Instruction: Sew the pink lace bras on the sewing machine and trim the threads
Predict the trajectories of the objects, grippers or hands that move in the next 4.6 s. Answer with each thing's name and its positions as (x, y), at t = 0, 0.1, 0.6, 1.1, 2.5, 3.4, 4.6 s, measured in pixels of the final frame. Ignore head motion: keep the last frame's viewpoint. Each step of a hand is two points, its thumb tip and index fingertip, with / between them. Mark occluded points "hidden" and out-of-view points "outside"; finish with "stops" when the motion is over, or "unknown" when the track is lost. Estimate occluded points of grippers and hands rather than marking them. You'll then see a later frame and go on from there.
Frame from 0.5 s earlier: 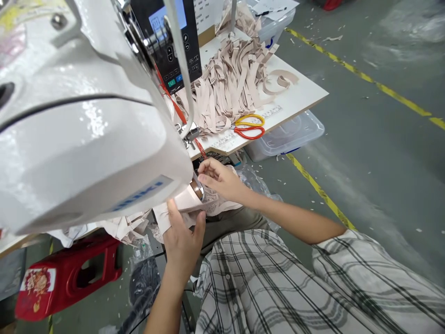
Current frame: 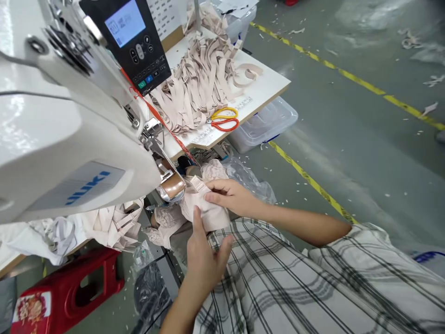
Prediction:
pink lace bra: (205, 204) (210, 206) (198, 200) (191, 208) (185, 207) (176, 218) (193, 205)
red and yellow scissors: (220, 120) (220, 120) (220, 120) (220, 120) (214, 213) (202, 222) (217, 126)
left hand: (225, 235)/(198, 210) (213, 235)/(202, 214) (189, 209)/(196, 223) (182, 214)/(191, 222) (171, 215)/(180, 223) (166, 220)/(173, 227) (184, 224)/(185, 217)
right hand: (203, 197)/(204, 202) (207, 200)/(207, 206) (195, 208)/(196, 208) (189, 214)/(186, 209) (214, 220)/(204, 210) (204, 226)/(192, 216) (200, 185)/(206, 186)

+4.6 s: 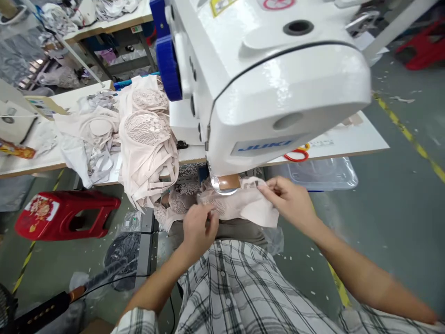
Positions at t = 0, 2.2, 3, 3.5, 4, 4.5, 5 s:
pink lace bra: (236, 202) (236, 191) (241, 190) (242, 191) (240, 192) (246, 195) (305, 233)
left hand: (223, 214)/(221, 208) (230, 202)/(222, 179) stops
right hand: (255, 189)/(257, 193) (232, 153)/(229, 152) (241, 154)/(239, 151) (246, 159)/(244, 158) (248, 162)/(245, 160) (252, 193)/(247, 191) (286, 227)/(274, 225)

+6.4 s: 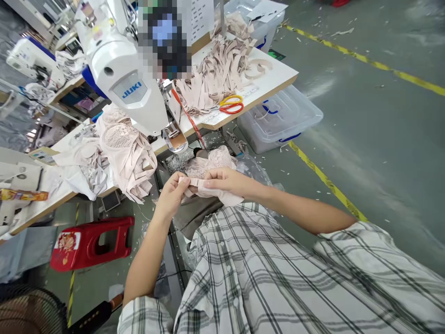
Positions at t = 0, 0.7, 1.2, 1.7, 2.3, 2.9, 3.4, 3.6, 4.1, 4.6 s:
pink lace bra: (209, 178) (222, 173) (237, 155) (219, 173) (222, 161) stops
pink lace bra: hidden (171, 204) (171, 204) (171, 204) (177, 202) (168, 202) (217, 178) (216, 174) (211, 170) (206, 178)
pink bra strap: hidden hidden hidden hidden hidden hidden hidden hidden (205, 50) (199, 156)
left hand: (189, 177)/(185, 182) (216, 179)/(197, 163) (187, 180)/(186, 171) (181, 189)/(178, 186) (164, 209)/(165, 213) (161, 201)/(167, 208) (185, 151)/(193, 153) (196, 146)/(200, 154) (194, 150)/(196, 152) (197, 166)/(204, 176)
right hand: (202, 184)/(208, 187) (209, 135)/(208, 141) (255, 121)/(263, 126) (197, 163)/(199, 156) (175, 192)/(177, 191) (169, 200)/(166, 189) (201, 141)/(208, 156) (202, 100)/(210, 103) (210, 30)/(203, 46) (200, 153)/(204, 158)

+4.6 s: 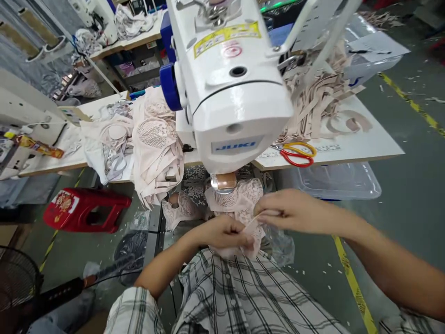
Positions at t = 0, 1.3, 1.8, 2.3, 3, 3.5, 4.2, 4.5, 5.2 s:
pink lace bra: (243, 237) (245, 219) (225, 201) (222, 204) (227, 217) (232, 222) stops
pink bra strap: (256, 221) hidden (248, 172) (241, 172) (260, 166) (240, 199) stops
left hand: (253, 241)/(252, 249) (256, 202)/(267, 198) (222, 184)/(224, 175) (222, 188)/(224, 175) (226, 195)/(227, 190) (236, 202)/(234, 206) stops
right hand: (260, 220)/(260, 225) (256, 128)/(262, 128) (246, 168)/(244, 168) (234, 156)/(237, 159) (251, 179)/(246, 176) (246, 201)/(240, 201) (244, 205)/(242, 206) stops

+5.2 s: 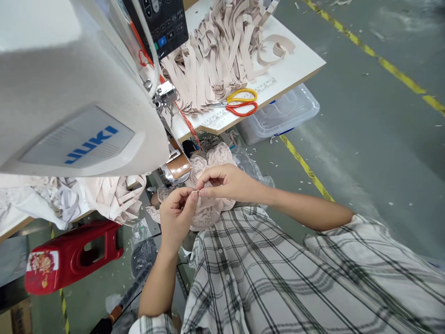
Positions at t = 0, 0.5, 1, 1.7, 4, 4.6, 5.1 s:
pink lace bra: (206, 210) (204, 208) (202, 207) (189, 208) (189, 201) stops
pink bra strap: (198, 189) (196, 189) (195, 190) (190, 159) hidden hidden hidden
left hand: (195, 193)/(196, 196) (189, 191)/(196, 193) (189, 191)/(194, 192) (174, 183)/(177, 173) (172, 176)/(178, 167) stops
right hand: (199, 195)/(198, 192) (201, 193)/(197, 190) (200, 191)/(196, 188) (184, 151)/(187, 134) unknown

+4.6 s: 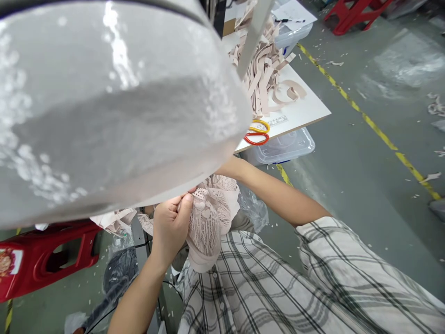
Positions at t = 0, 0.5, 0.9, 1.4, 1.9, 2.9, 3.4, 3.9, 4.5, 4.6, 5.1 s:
pink lace bra: (205, 227) (205, 227) (205, 226) (198, 218) (195, 216) (200, 200) (199, 199) (202, 196) (206, 193) (207, 193) (203, 197)
left hand: (189, 195)/(194, 187) (190, 196)/(195, 187) (189, 197)/(194, 190) (181, 200)/(185, 194) (176, 201)/(181, 195) (204, 209)/(198, 192) (203, 207)/(199, 187) (203, 205)/(199, 186) (203, 204)/(200, 184) (204, 205)/(201, 185) (194, 205)/(190, 190)

